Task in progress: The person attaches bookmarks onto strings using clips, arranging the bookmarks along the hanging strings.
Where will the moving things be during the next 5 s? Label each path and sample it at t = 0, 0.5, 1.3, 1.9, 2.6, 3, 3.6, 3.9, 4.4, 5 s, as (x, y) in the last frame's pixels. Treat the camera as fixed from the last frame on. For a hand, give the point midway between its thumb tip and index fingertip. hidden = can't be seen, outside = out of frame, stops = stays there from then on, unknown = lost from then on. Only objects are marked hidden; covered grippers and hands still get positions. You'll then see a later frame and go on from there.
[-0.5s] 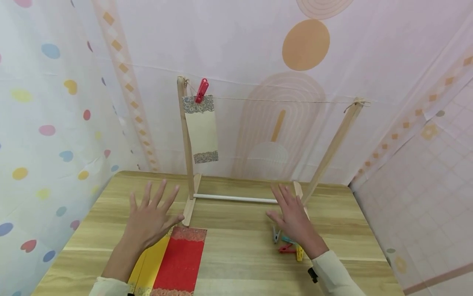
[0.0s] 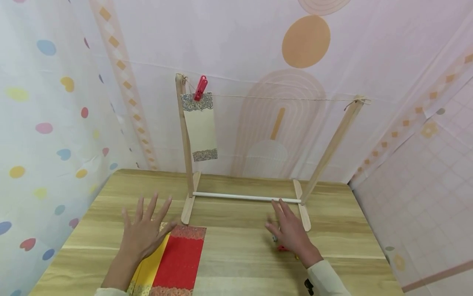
yellow bookmark with patterned ends: (137, 273) (137, 273) (137, 273) (133, 245) (126, 248) (129, 248) (142, 230) (147, 221) (156, 215) (165, 208)
grey clothespin: (274, 238) (274, 238) (273, 226) (277, 226) (276, 225) (281, 225) (285, 219) (284, 214) (284, 203) (284, 187)
left hand: (164, 210) (157, 220) (134, 228) (133, 241) (134, 235) (131, 229) (130, 213) (136, 207) (144, 199) (151, 193)
right hand: (258, 211) (260, 220) (262, 228) (263, 227) (266, 225) (269, 224) (273, 215) (274, 210) (273, 199) (273, 183)

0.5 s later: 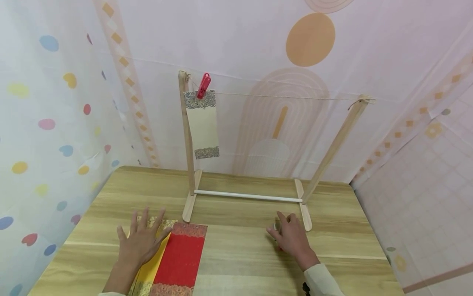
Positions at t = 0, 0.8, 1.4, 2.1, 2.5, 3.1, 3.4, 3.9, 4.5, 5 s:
yellow bookmark with patterned ends: (140, 271) (140, 271) (137, 243) (129, 246) (132, 246) (146, 228) (151, 219) (160, 213) (170, 207) (174, 202)
grey clothespin: (277, 225) (275, 225) (278, 226) (278, 225) (283, 224) (287, 219) (287, 213) (286, 203) (287, 187) (289, 173)
left hand: (159, 217) (135, 226) (134, 238) (135, 232) (132, 226) (132, 211) (138, 204) (145, 196) (152, 190) (157, 186)
right hand: (262, 219) (263, 227) (264, 226) (267, 224) (270, 223) (274, 214) (275, 209) (274, 199) (275, 182) (276, 168)

